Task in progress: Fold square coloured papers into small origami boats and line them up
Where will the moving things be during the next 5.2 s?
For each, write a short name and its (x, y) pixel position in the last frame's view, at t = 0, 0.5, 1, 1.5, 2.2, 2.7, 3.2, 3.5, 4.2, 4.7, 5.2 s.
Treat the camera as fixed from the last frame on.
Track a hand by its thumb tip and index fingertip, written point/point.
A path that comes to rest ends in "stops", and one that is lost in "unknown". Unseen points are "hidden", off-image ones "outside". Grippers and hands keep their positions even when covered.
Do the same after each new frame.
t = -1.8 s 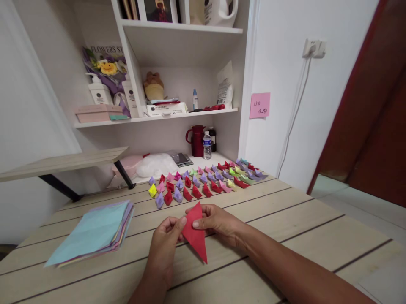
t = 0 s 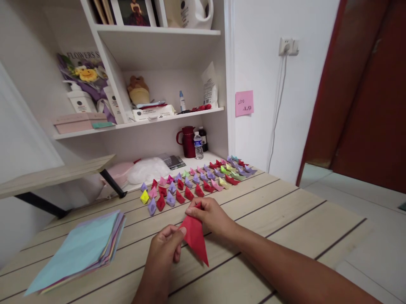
red origami paper: (194, 236) (180, 217) (181, 224) (184, 226) (185, 232) (186, 224) (184, 226) (189, 229) (192, 225) (196, 241) (205, 249)
left hand: (186, 227)/(181, 240) (175, 223)/(168, 238) (174, 221)/(171, 238) (179, 224)/(176, 239) (176, 223)/(173, 244) (176, 224)/(173, 245) (175, 224)/(173, 244) (180, 225)/(179, 246) (186, 229)/(184, 244) (187, 228)/(190, 244) (182, 242)/(187, 232)
right hand: (185, 211)/(190, 217) (195, 193)/(187, 197) (188, 211)/(178, 202) (186, 210)/(177, 211) (187, 224)/(178, 212) (181, 236)/(177, 216) (181, 240)/(177, 223) (184, 235)/(178, 214) (185, 233)/(188, 220) (185, 234)/(187, 229) (200, 239)/(195, 237)

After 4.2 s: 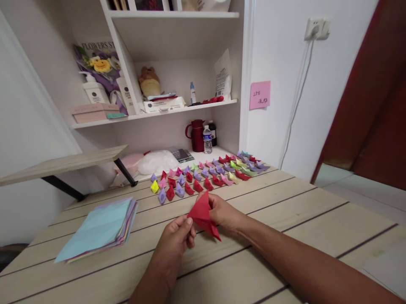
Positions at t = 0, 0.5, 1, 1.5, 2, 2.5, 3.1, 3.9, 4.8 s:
red origami paper: (202, 215) (206, 230) (214, 238) (212, 230) (211, 237) (215, 241) (217, 242) outside outside
left hand: (197, 217)/(194, 231) (198, 217)/(200, 232) (192, 230)/(196, 221) (204, 233)/(204, 219) (197, 234)/(204, 222) (196, 239)/(209, 228) (221, 268)/(210, 231) outside/(223, 292) outside/(222, 286)
right hand: (195, 221)/(198, 210) (196, 222)/(197, 218) (209, 229)/(205, 226) (207, 225)/(205, 221) (218, 238)/(205, 220) (217, 230)/(214, 228) (220, 233)/(218, 228) outside/(236, 300) (234, 288)/(236, 296)

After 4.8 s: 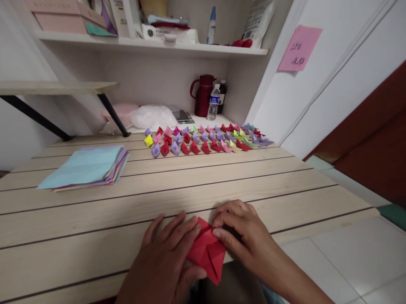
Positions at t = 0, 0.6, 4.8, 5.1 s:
red origami paper: (207, 250) (207, 250) (205, 240) (215, 246)
right hand: (215, 230)/(214, 235) (217, 249)/(214, 240) (215, 222)/(210, 222) (229, 223)/(219, 220)

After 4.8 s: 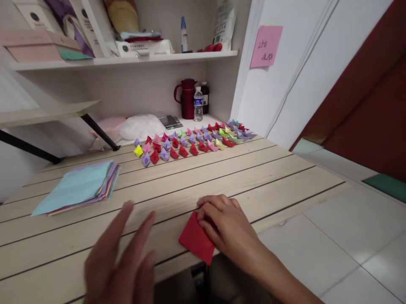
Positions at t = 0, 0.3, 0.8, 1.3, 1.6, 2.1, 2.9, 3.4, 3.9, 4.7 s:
red origami paper: (197, 239) (204, 243) (205, 259) (204, 255) (188, 263) (190, 236) (182, 224) (190, 231) (188, 222) (192, 249)
right hand: (205, 220)/(200, 221) (215, 220)/(205, 218) unknown

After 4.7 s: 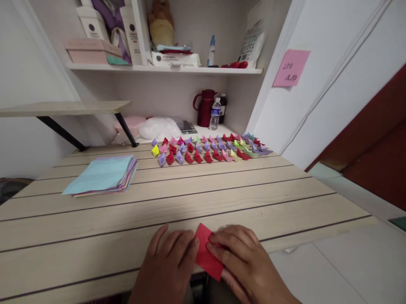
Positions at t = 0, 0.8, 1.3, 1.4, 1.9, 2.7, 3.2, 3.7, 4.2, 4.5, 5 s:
red origami paper: (206, 252) (202, 248) (199, 243) (198, 240) (202, 240) (201, 238) (200, 242) (201, 243) (203, 245) (204, 246) (206, 256)
left hand: (196, 264)/(202, 246) (192, 254)/(197, 253) (182, 276)/(195, 258) (195, 277)/(204, 257) unknown
right hand: (219, 263)/(206, 249) (213, 243)/(212, 249) (206, 238)/(212, 242) (206, 237)/(212, 242) (222, 229)/(211, 217) (231, 274)/(209, 250) (220, 267)/(205, 243) (222, 270)/(207, 246) (223, 272)/(206, 251) (228, 266)/(210, 250) (228, 266)/(215, 263)

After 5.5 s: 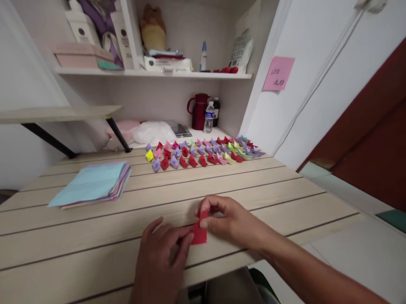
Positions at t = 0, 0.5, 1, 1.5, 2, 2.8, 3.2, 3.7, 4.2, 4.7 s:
red origami paper: (200, 230) (193, 177) (186, 173) (184, 172) (186, 179) (184, 182) (183, 189) (176, 185) (175, 178) (184, 197)
left hand: (187, 236)/(189, 240) (189, 178)/(188, 193) (183, 177)/(181, 183) (181, 176)/(181, 182) (180, 173)/(182, 176) (185, 180)/(188, 179) (185, 188)/(186, 190) (172, 180)/(171, 185) (177, 179)/(177, 179) (179, 196)/(180, 198)
right hand: (198, 226)/(205, 222) (191, 169)/(196, 170) (191, 165)/(193, 171) (186, 173)/(188, 177) (187, 176)/(190, 181) (187, 180)/(191, 184) (185, 186)/(190, 190) (188, 173)/(194, 182) (175, 188)/(181, 183) (186, 200)/(189, 199)

